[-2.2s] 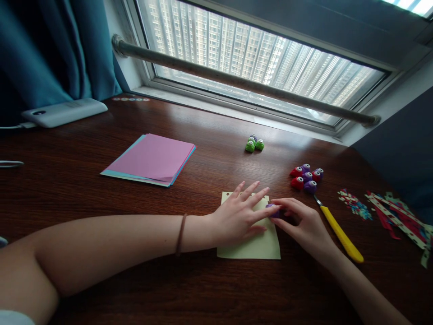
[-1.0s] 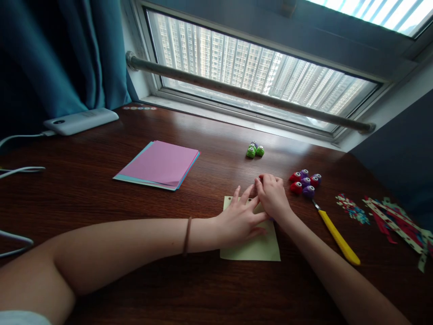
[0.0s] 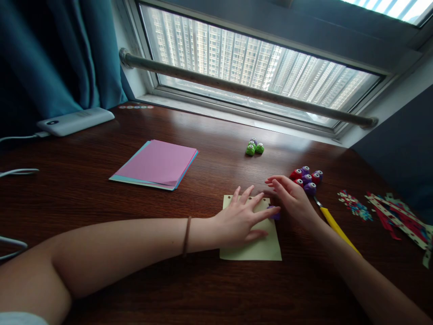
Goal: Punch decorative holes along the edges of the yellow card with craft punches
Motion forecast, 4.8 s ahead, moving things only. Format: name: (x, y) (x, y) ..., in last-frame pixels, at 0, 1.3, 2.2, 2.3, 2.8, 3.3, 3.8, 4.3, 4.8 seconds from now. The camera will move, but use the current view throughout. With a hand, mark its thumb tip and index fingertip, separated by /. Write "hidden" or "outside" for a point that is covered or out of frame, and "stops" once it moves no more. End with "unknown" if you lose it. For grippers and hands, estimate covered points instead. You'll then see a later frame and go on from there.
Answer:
purple craft punch: (275, 213) (296, 190) stops
tiny yellow paper cutout: hidden (274, 212) (279, 211) (283, 214) (281, 224) (281, 225) (284, 222) hidden hidden
left hand: (266, 234)/(279, 209) (267, 234)/(263, 202) (263, 217)/(263, 208) stops
right hand: (273, 183)/(267, 182) (294, 191)/(297, 186) (280, 210)/(281, 212) (284, 213)/(286, 210) (301, 218)/(292, 208) (304, 222)/(293, 209) (305, 214)/(293, 204) (344, 178)/(346, 175) (368, 188)/(371, 187)

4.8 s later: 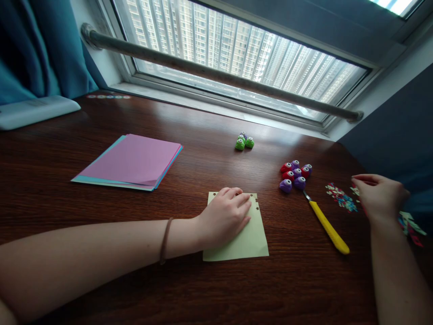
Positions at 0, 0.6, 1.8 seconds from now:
right hand: (354, 181)/(357, 179) (322, 176)/(319, 174) (246, 269)/(235, 265)

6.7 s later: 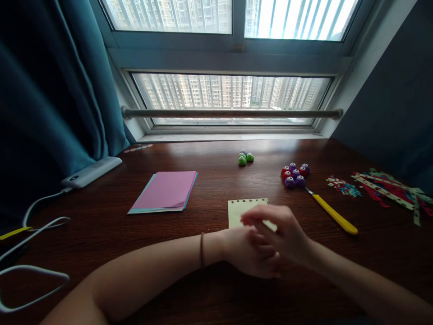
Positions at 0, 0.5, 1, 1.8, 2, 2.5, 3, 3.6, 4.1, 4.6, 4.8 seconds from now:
green craft punch: (242, 161) (241, 162) (244, 161) (290, 194) (287, 195) (282, 203) (280, 206) stops
left hand: (283, 275)/(272, 258) (286, 282)/(276, 257) (285, 279)/(276, 257) (272, 239)/(263, 203) (272, 238)/(263, 203) (270, 233)/(262, 202) unknown
right hand: (250, 222)/(242, 223) (243, 165)/(238, 156) (246, 163)/(242, 156) (288, 199)/(288, 189) (284, 201)/(284, 193) (280, 208)/(277, 200) (279, 210)/(275, 203) (277, 213)/(274, 206) stops

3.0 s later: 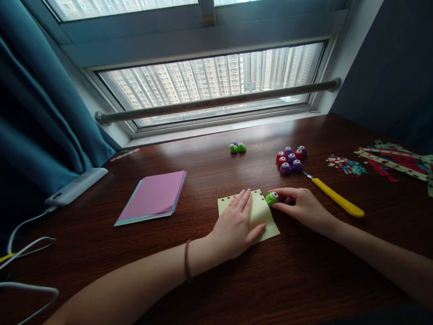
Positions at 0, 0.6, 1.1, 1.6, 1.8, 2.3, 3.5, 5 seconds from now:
green craft punch: (272, 199) (271, 200) (269, 202) (269, 201) (269, 201) (268, 201) (268, 196) (264, 206)

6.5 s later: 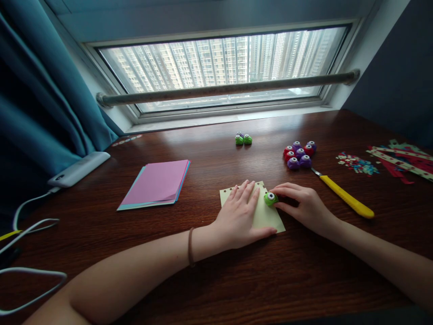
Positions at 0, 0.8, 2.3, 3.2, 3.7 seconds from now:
left hand: (278, 235)/(263, 188) (277, 236)/(276, 192) (273, 226)/(271, 197) (273, 227)/(275, 192) (273, 226)/(263, 184)
right hand: (277, 202)/(270, 196) (276, 201)/(272, 188) (250, 167)/(252, 165) (254, 157)/(252, 159) (272, 207)/(265, 192)

